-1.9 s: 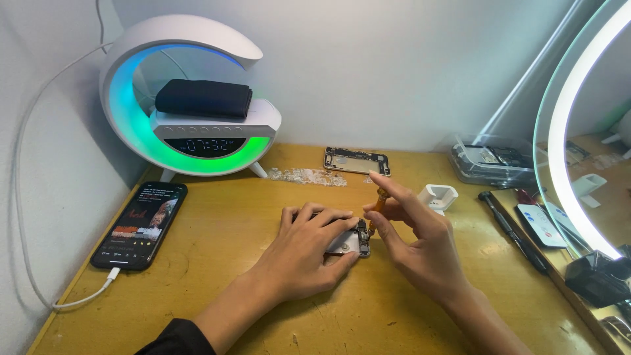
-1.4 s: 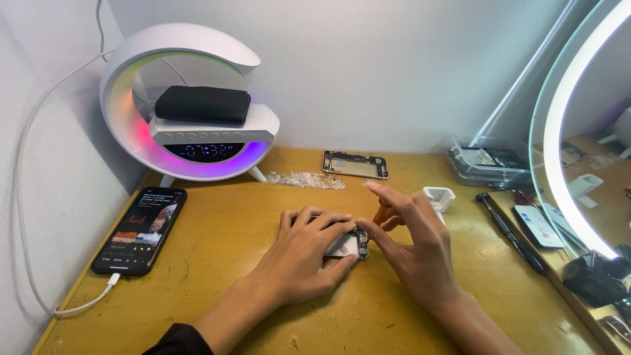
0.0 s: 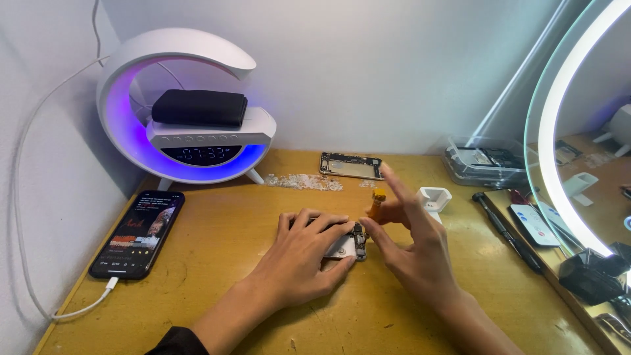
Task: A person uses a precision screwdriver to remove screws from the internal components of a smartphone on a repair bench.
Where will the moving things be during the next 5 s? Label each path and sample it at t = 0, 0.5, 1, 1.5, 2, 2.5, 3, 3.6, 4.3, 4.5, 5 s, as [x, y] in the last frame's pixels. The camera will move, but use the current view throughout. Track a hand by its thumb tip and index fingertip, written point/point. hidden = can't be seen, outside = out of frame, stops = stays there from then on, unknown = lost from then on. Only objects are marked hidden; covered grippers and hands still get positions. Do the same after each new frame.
orange precision screwdriver: [375, 210] [386, 207] [411, 193] [416, 193] [390, 205] [389, 205] [386, 206] [384, 206] [376, 201] stops
left hand: [353, 261]/[355, 227] [353, 261]/[353, 226] [374, 223]/[369, 224] [377, 196]/[367, 198] [371, 197]/[372, 193] [370, 189]/[369, 189] [359, 245]/[351, 220] [365, 256]/[353, 228] stops
right hand: [362, 226]/[387, 169] [369, 218]/[391, 170] [390, 202]/[425, 162] [396, 197]/[428, 163] [372, 213]/[396, 171] [373, 213]/[399, 170] [372, 213]/[387, 177] [369, 215]/[382, 179] [358, 214]/[381, 169] [359, 216]/[372, 179] [364, 213]/[372, 178]

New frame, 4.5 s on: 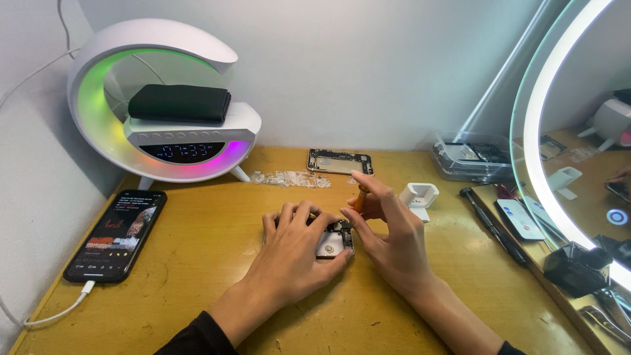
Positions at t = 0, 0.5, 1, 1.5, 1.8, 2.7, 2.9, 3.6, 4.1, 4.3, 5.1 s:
orange precision screwdriver: [360, 200] [361, 200] [358, 200] [358, 203] [359, 203] [358, 197] [361, 202] [361, 200] [373, 196] [387, 187] [390, 191]
left hand: [350, 254]/[339, 226] [351, 253]/[338, 226] [351, 253]/[338, 226] [351, 252]/[339, 226] [351, 253]/[339, 226] [351, 253]/[339, 225] [350, 253]/[338, 226] [351, 253]/[338, 229] [354, 230]/[346, 231] [352, 219]/[339, 224] [360, 194]/[352, 195]
right hand: [345, 213]/[357, 175] [350, 210]/[357, 174] [346, 211]/[354, 173] [347, 215]/[354, 177] [358, 216]/[354, 175] [349, 214]/[376, 158] [347, 212]/[359, 170] [347, 211]/[357, 169] [357, 206]/[382, 163] [370, 194]/[400, 156] [375, 197]/[407, 152]

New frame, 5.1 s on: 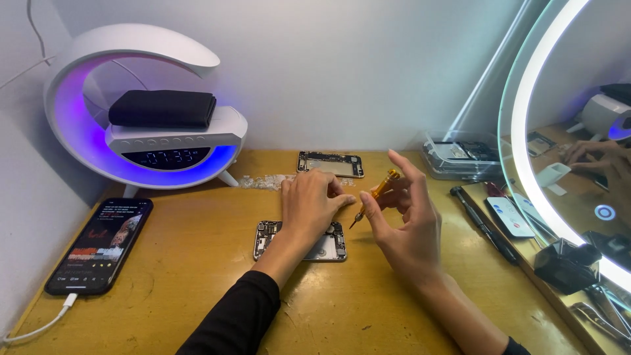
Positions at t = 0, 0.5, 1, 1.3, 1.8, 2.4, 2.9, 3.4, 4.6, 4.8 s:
orange precision screwdriver: [377, 193] [361, 205] [359, 209] [360, 209] [361, 209] [348, 213] stops
left hand: [349, 197]/[341, 198] [331, 215]/[329, 210] [354, 268]/[338, 222] [351, 263]/[332, 228] stops
right hand: [362, 200]/[393, 153] [347, 214]/[366, 166] [342, 216]/[358, 175] [342, 217]/[359, 178] [341, 217]/[358, 179] [334, 227]/[339, 186] [334, 224]/[340, 181] [337, 223]/[348, 176] [348, 220]/[348, 176] [340, 219]/[347, 176]

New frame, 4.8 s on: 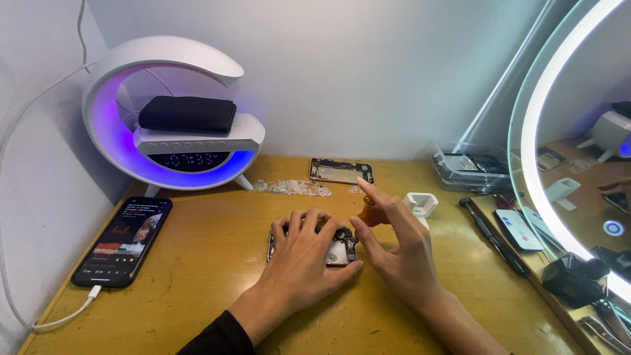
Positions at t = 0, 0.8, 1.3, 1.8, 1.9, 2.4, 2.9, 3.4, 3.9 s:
orange precision screwdriver: [364, 214] [361, 210] [361, 213] [363, 214] [366, 214] [390, 205] [386, 210] [391, 207] [394, 205]
left hand: [360, 264]/[342, 235] [360, 265]/[344, 234] [361, 263]/[343, 233] [360, 264]/[346, 233] [360, 265]/[344, 234] [371, 261]/[350, 217] [371, 258]/[349, 216] [372, 251]/[348, 216] [373, 249]/[348, 215]
right hand: [353, 223]/[362, 182] [352, 225]/[365, 179] [356, 226]/[356, 185] [352, 224]/[359, 184] [354, 223]/[361, 185] [374, 208]/[393, 175] [373, 211]/[388, 174] [380, 208]/[400, 170] [380, 205]/[410, 166]

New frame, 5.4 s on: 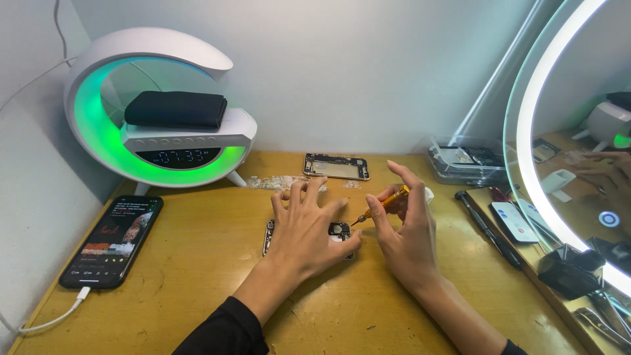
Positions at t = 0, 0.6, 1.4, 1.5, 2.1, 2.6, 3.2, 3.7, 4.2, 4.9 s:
orange precision screwdriver: [385, 203] [384, 204] [384, 204] [383, 203] [385, 203] [386, 203] [379, 206] [377, 205] [370, 210] [354, 202]
left hand: [360, 236]/[344, 208] [356, 235]/[340, 209] [362, 235]/[343, 214] [361, 236]/[343, 213] [360, 233]/[342, 209] [359, 240]/[341, 213] [365, 263]/[342, 232] [364, 261]/[342, 236] [364, 259]/[343, 238] [359, 261]/[340, 236]
right hand: [371, 201]/[392, 164] [369, 202]/[390, 164] [369, 203]/[391, 164] [370, 202]/[392, 164] [370, 201]/[392, 164] [370, 201]/[392, 164] [360, 208]/[382, 170] [359, 208]/[381, 170] [355, 215]/[364, 171] [341, 198]/[346, 199]

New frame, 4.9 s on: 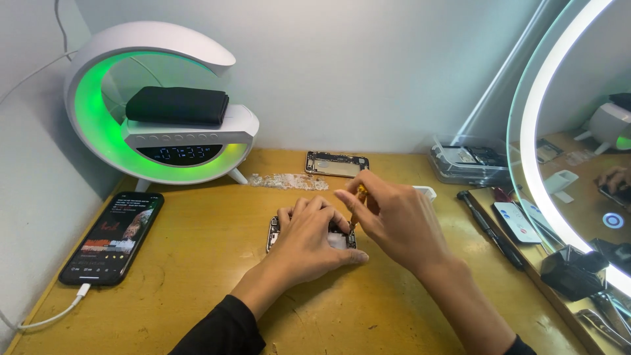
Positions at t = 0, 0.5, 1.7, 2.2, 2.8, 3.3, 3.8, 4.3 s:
orange precision screwdriver: [358, 202] [357, 201] [360, 204] [365, 202] [364, 204] [365, 204] [364, 216] [368, 208]
left hand: [362, 262]/[343, 236] [362, 260]/[345, 237] [361, 260]/[344, 238] [349, 244]/[342, 234] [338, 227]/[338, 227] [339, 227]/[337, 225] [340, 227]/[339, 226] [341, 228]/[339, 230]
right hand: [345, 198]/[350, 199] [350, 193]/[342, 186] [351, 210]/[341, 184] [353, 206]/[348, 178] [351, 211]/[347, 189] [352, 210]/[348, 186] [353, 201]/[347, 200] [360, 211]/[341, 179]

